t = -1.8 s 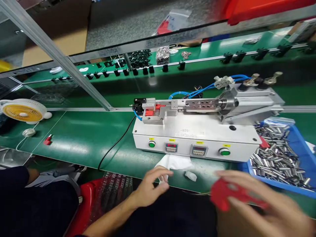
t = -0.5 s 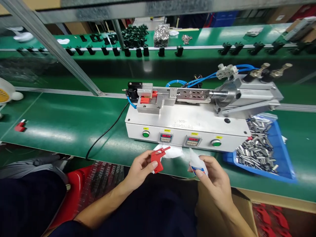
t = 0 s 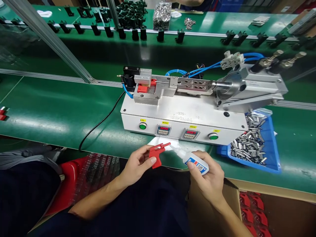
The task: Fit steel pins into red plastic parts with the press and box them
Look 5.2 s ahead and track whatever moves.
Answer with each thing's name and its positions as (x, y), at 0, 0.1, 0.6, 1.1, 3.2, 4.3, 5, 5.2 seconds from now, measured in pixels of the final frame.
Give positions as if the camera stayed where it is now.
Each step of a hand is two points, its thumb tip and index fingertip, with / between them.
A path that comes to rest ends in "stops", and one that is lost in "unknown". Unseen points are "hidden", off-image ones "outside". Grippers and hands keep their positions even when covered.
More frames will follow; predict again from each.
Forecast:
red plastic part: (144, 87) (144, 87) (144, 87) (144, 87) (144, 87) (144, 87) (162, 78) (176, 111)
red plastic part: (157, 155) (156, 155) (157, 156) (157, 156) (134, 144) (138, 144) (138, 143) (138, 130)
left hand: (158, 156)/(159, 148) (157, 156)/(159, 148) (158, 156)/(159, 149) (158, 156)/(160, 149) (137, 145)/(136, 140) (138, 146)/(139, 139) (138, 144)/(138, 139) (137, 132)/(138, 123)
right hand: (188, 157)/(187, 159) (187, 157)/(187, 160) (188, 158)/(188, 160) (188, 158)/(188, 160) (237, 137)/(237, 140) (168, 77)/(163, 82) (170, 77)/(165, 78) (185, 109)/(181, 110)

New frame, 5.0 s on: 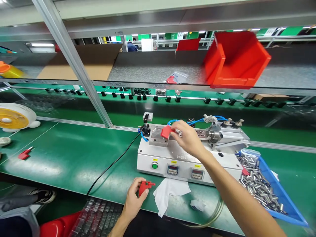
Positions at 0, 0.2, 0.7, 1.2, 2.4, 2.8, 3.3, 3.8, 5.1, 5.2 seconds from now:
red plastic part: (167, 132) (177, 153) stops
red plastic part: (144, 188) (147, 171) (161, 133) (155, 136) stops
red plastic part: (245, 172) (245, 172) (245, 172) (245, 172) (255, 170) (208, 235) (162, 196) stops
left hand: (146, 187)/(145, 181) (148, 172)/(149, 164) (163, 135)/(160, 134) (153, 174)/(156, 171) (149, 206)/(149, 199) (190, 231)/(189, 221) (161, 196)/(160, 194) (162, 196)/(161, 194) (163, 198)/(163, 195) (163, 199)/(162, 195)
right hand: (171, 131)/(169, 132) (184, 152)/(181, 153) (219, 180)/(213, 175) (218, 185)/(216, 180) (251, 172)/(246, 166) outside/(207, 225) (194, 208)/(192, 202) (191, 204)/(194, 206) (190, 206)/(194, 213) (190, 207)/(194, 213)

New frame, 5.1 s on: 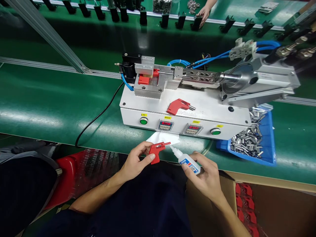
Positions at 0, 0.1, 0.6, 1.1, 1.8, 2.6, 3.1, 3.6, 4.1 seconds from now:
red plastic part: (146, 78) (146, 78) (146, 78) (146, 78) (146, 78) (146, 78) (146, 78) (146, 78) (151, 74)
red plastic part: (156, 152) (156, 152) (155, 149) (154, 148) (156, 140) (141, 145) (140, 143) (128, 143) (131, 141)
small white glue bottle: (188, 162) (188, 162) (184, 152) stops
steel pin: hidden hidden hidden hidden hidden hidden (297, 121) (168, 69) hidden
left hand: (155, 152)/(156, 148) (155, 153)/(155, 148) (153, 149)/(152, 147) (152, 145)/(152, 136) (152, 138)/(153, 128) (145, 147)/(140, 135) (143, 143)/(141, 134) (130, 142)/(131, 133) (130, 141)/(133, 133)
right hand: (184, 160)/(187, 166) (183, 160)/(187, 165) (183, 154)/(180, 149) (195, 152)/(190, 148) (208, 127)/(200, 125) (243, 122)/(244, 128) outside/(294, 111) (172, 65)/(166, 72) (158, 70)/(153, 71)

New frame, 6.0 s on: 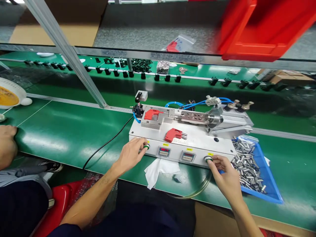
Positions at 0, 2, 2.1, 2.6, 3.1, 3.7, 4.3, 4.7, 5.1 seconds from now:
red plastic part: hidden hidden hidden hidden hidden (140, 166) (154, 174) stops
small white glue bottle: (179, 178) (179, 178) (179, 178) (179, 178) (179, 178) (179, 178) (189, 185) (187, 185) (186, 184)
right hand: (208, 159)/(210, 159) outside outside unknown

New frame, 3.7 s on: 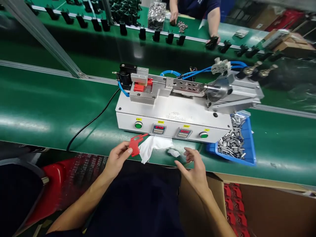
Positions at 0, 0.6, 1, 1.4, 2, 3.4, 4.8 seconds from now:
red plastic part: (136, 144) (152, 151) (152, 152) (152, 152) (151, 151) (139, 145) (143, 144)
small white glue bottle: (174, 153) (188, 160) (186, 160) (185, 160) (184, 159) (180, 157) (180, 157)
left hand: (134, 147)/(136, 148) (149, 153)/(150, 155) (149, 155)/(150, 155) (149, 155)/(150, 154) (148, 155)/(149, 154) (139, 148)/(137, 146) (141, 147)/(144, 146)
right hand: (176, 159)/(180, 150) (184, 156)/(182, 158) (180, 156)/(181, 161) (179, 155)/(180, 161) (178, 155)/(179, 160) (227, 141)/(222, 141) (185, 85)/(183, 82)

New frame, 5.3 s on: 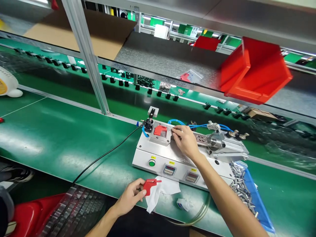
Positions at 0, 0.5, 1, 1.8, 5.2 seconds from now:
red plastic part: (159, 130) (169, 121) (192, 165) (184, 159) (184, 159)
red plastic part: (149, 186) (150, 183) (162, 130) (159, 135) (159, 135)
left hand: (147, 189)/(148, 189) (148, 187)/(149, 181) (158, 130)/(162, 125) (152, 169)/(154, 165) (143, 180)/(142, 175)
right hand: (173, 131)/(167, 130) (174, 123)/(171, 125) (201, 165)/(196, 164) (214, 183)/(210, 180) outside

